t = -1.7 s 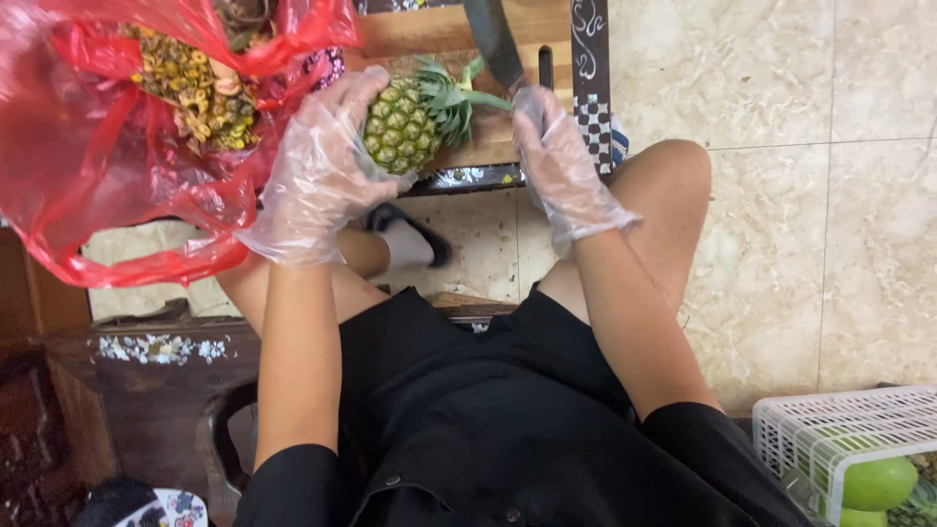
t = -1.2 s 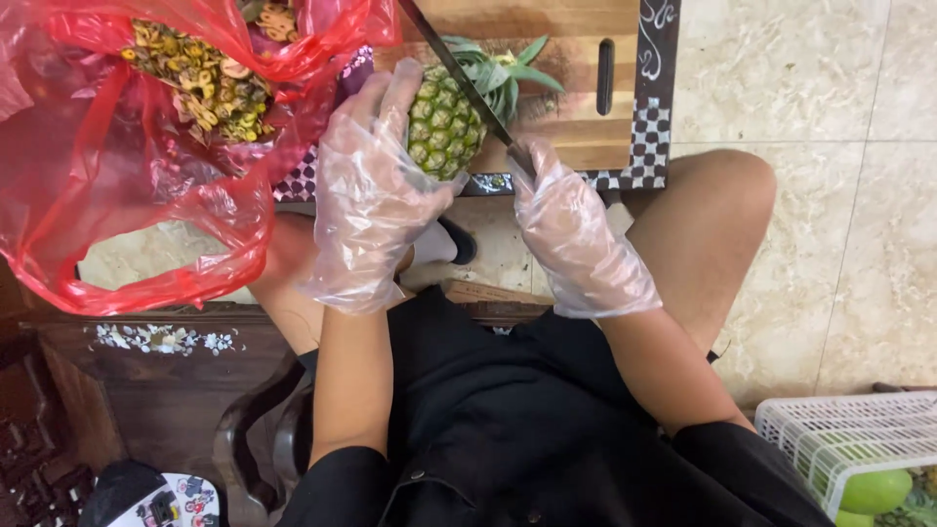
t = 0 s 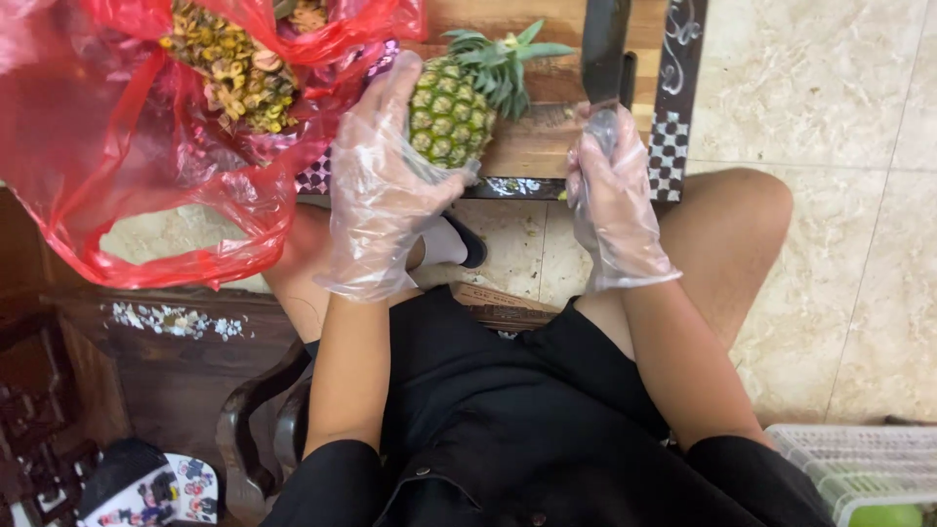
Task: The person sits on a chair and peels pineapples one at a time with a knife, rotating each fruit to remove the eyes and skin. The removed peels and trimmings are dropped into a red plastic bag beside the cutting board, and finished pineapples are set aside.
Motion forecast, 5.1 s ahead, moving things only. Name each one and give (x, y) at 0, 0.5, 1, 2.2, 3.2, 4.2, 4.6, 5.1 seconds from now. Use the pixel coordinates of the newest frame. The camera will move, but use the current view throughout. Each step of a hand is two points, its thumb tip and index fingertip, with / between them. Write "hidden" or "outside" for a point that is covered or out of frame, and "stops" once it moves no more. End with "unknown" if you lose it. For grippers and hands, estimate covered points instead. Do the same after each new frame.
whole pineapple with leafy crown: (447, 113) (478, 92) (432, 103) (429, 86) (478, 109) (464, 106) (460, 113) (467, 122)
dark-bladed kitchen knife: (603, 59) (606, 24) (607, 15) (580, 46) (589, 64) (544, 131) (543, 161) (540, 131)
left hand: (469, 171)/(410, 56) (498, 147)/(437, 34) (414, 103)/(394, 47) (433, 127)/(358, 82) (483, 166)/(451, 145) (508, 160)/(451, 60) (501, 167)/(443, 64) (495, 183)/(449, 84)
right hand: (580, 136)/(578, 111) (588, 123)/(591, 93) (581, 122)/(583, 99) (568, 127)/(569, 106) (556, 131)/(590, 95) (566, 209)/(572, 198) (578, 237)/(581, 213) (565, 209)/(578, 176)

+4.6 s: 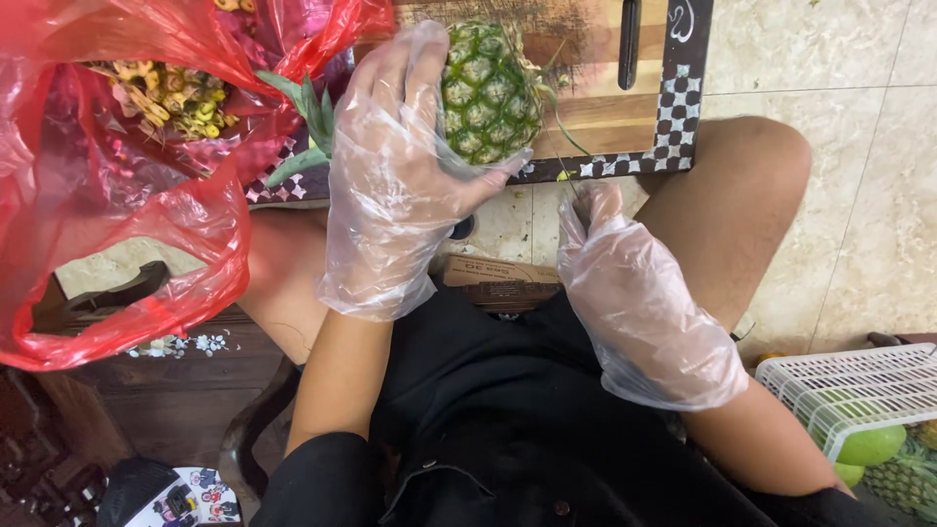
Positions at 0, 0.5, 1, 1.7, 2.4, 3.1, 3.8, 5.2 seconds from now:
whole pineapple with leafy crown: (461, 95) (468, 102) (467, 110) (473, 97) (479, 84) (436, 34) (431, 65) (431, 65)
dark-bladed kitchen knife: (553, 135) (547, 96) (541, 103) (564, 79) (592, 50) (637, 24) (639, 58) (729, 27)
left hand: (512, 155)/(436, 30) (502, 171)/(442, 54) (486, 152)/(427, 46) unknown
right hand: (597, 223)/(600, 195) (580, 190)/(594, 149) (575, 162)/(573, 123) (573, 159)/(557, 130) (617, 115)/(617, 94) (642, 85)/(668, 42) (652, 115)/(668, 69) (749, 70)/(732, 64)

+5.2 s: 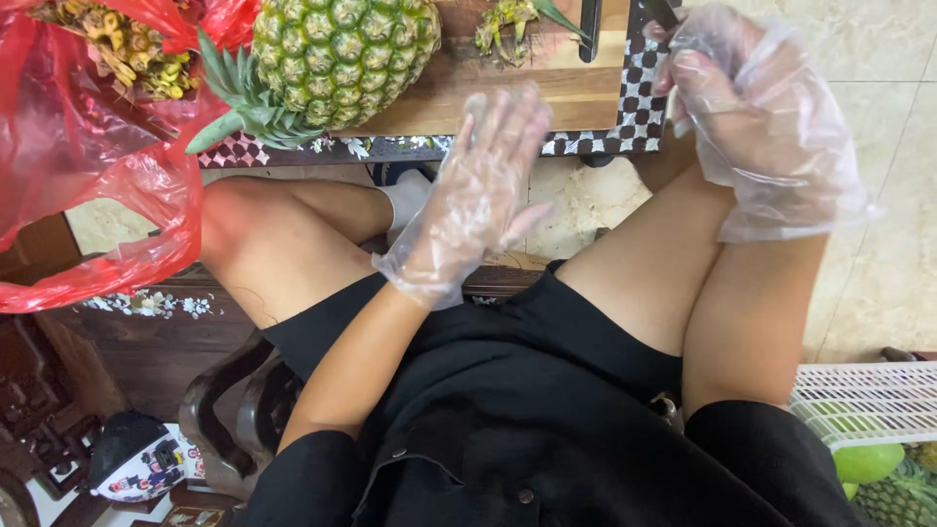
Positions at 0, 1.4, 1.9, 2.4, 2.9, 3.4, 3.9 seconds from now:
dark-bladed kitchen knife: (659, 15) hidden hidden (482, 35) (496, 43) hidden hidden
left hand: (559, 205)/(546, 104) (546, 147)/(490, 50) (566, 93)/(486, 6) (402, 154)/(384, 107) (353, 136)/(320, 95) (497, 190)/(496, 128) (529, 169)/(505, 90)

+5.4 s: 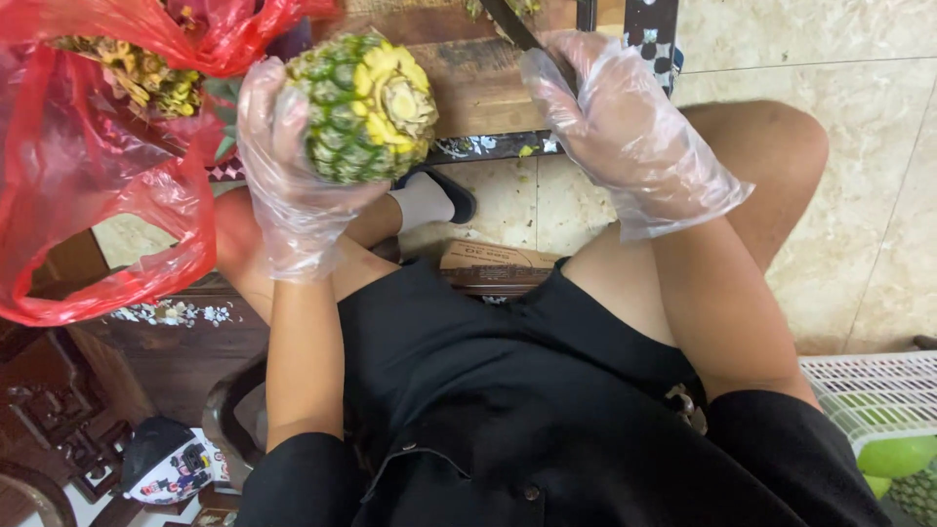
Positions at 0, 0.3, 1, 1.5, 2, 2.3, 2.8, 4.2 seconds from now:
whole pineapple with leafy crown: (356, 110) (336, 89) (362, 86) (331, 101) (340, 103) (274, 131) (352, 78) (339, 82)
dark-bladed kitchen knife: (512, 26) (479, 38) (507, 49) (443, 47) (452, 28) (386, 47) (459, 65) (389, 81)
left hand: (391, 157)/(303, 97) (382, 162)/(255, 65) (402, 164)/(312, 25) (337, 196)/(302, 184) (359, 172)/(278, 126) (328, 175)/(148, 130) (415, 111)/(263, 8) (405, 143)/(299, 68)
right hand: (540, 83)/(537, 44) (519, 103)/(524, 91) (497, 107)/(520, 70) (402, 97)/(425, 10) (417, 101)/(448, 20) (391, 122)/(409, 73) (475, 138)/(483, 100) (482, 164)/(454, 129)

